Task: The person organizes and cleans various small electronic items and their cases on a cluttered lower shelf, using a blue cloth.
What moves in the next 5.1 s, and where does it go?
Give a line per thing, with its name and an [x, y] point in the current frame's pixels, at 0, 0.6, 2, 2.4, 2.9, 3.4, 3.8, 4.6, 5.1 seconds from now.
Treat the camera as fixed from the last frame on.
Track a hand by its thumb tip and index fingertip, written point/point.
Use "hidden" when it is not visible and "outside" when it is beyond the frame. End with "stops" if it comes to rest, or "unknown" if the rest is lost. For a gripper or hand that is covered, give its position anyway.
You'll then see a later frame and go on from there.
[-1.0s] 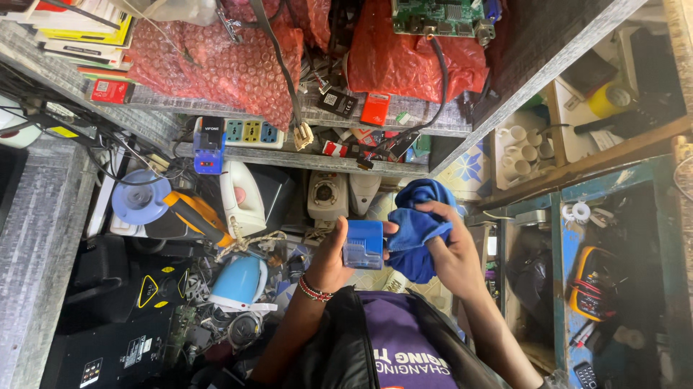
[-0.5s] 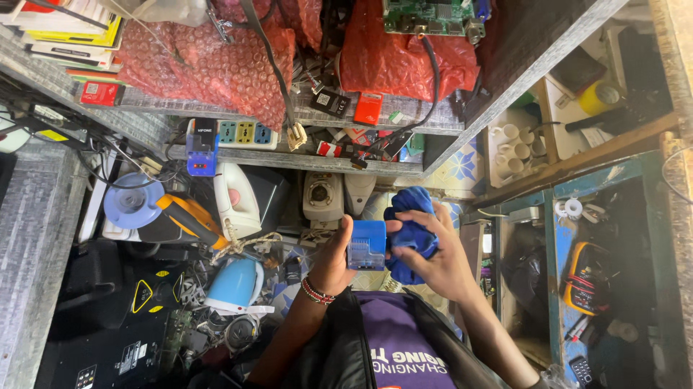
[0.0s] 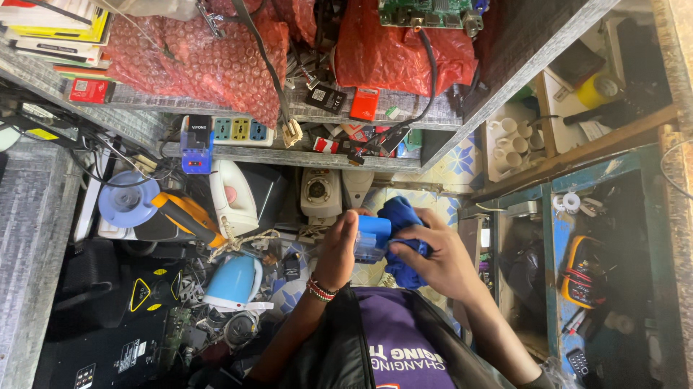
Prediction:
blue battery charger with clear lid: [370, 238] [382, 248] [379, 243] [387, 226] [384, 228] [384, 231] [385, 227] [382, 233] [377, 226]
blue cleaning cloth: [405, 242] [399, 264] [398, 264] [401, 263] [400, 263] [404, 264] [406, 263] [403, 260] [400, 259]
left hand: [350, 220]/[373, 225] [385, 235]/[378, 251] [370, 228]/[375, 244] [370, 224]/[377, 214] [367, 230]/[375, 220] [382, 242]/[386, 218] [388, 245]/[382, 219] [389, 257]/[385, 218] [385, 249]/[376, 214]
right hand: [392, 255]/[395, 245] [381, 268]/[389, 236] [383, 262]/[387, 239] [400, 242]/[393, 229] [388, 254]/[394, 236] [394, 253]/[402, 239] [402, 245]/[401, 231] [393, 250]/[400, 237] [408, 241]/[398, 225]

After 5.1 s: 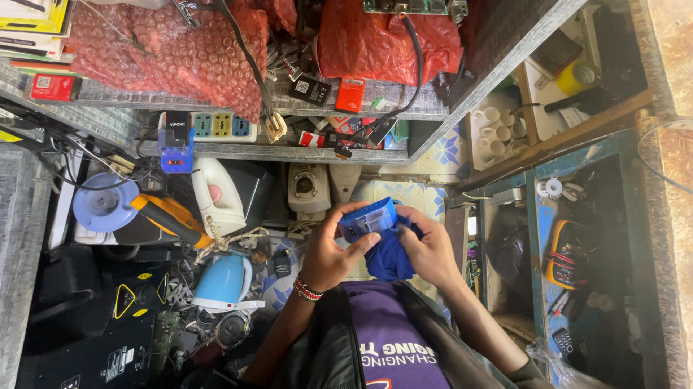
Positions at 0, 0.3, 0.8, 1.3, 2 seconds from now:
blue battery charger with clear lid: [368, 219] [356, 217] [359, 221] [355, 210] [368, 205]
blue cleaning cloth: [392, 251] [404, 238] [410, 231] [402, 232] [402, 239]
left hand: [377, 241]/[367, 207] [343, 226]/[344, 208] [340, 218]/[345, 218] [353, 217]/[343, 209] [370, 231]/[349, 210]
right hand: [399, 232]/[389, 217] [421, 224]/[408, 208] [421, 226]/[417, 219] [395, 239]/[388, 220] [399, 230]/[398, 218]

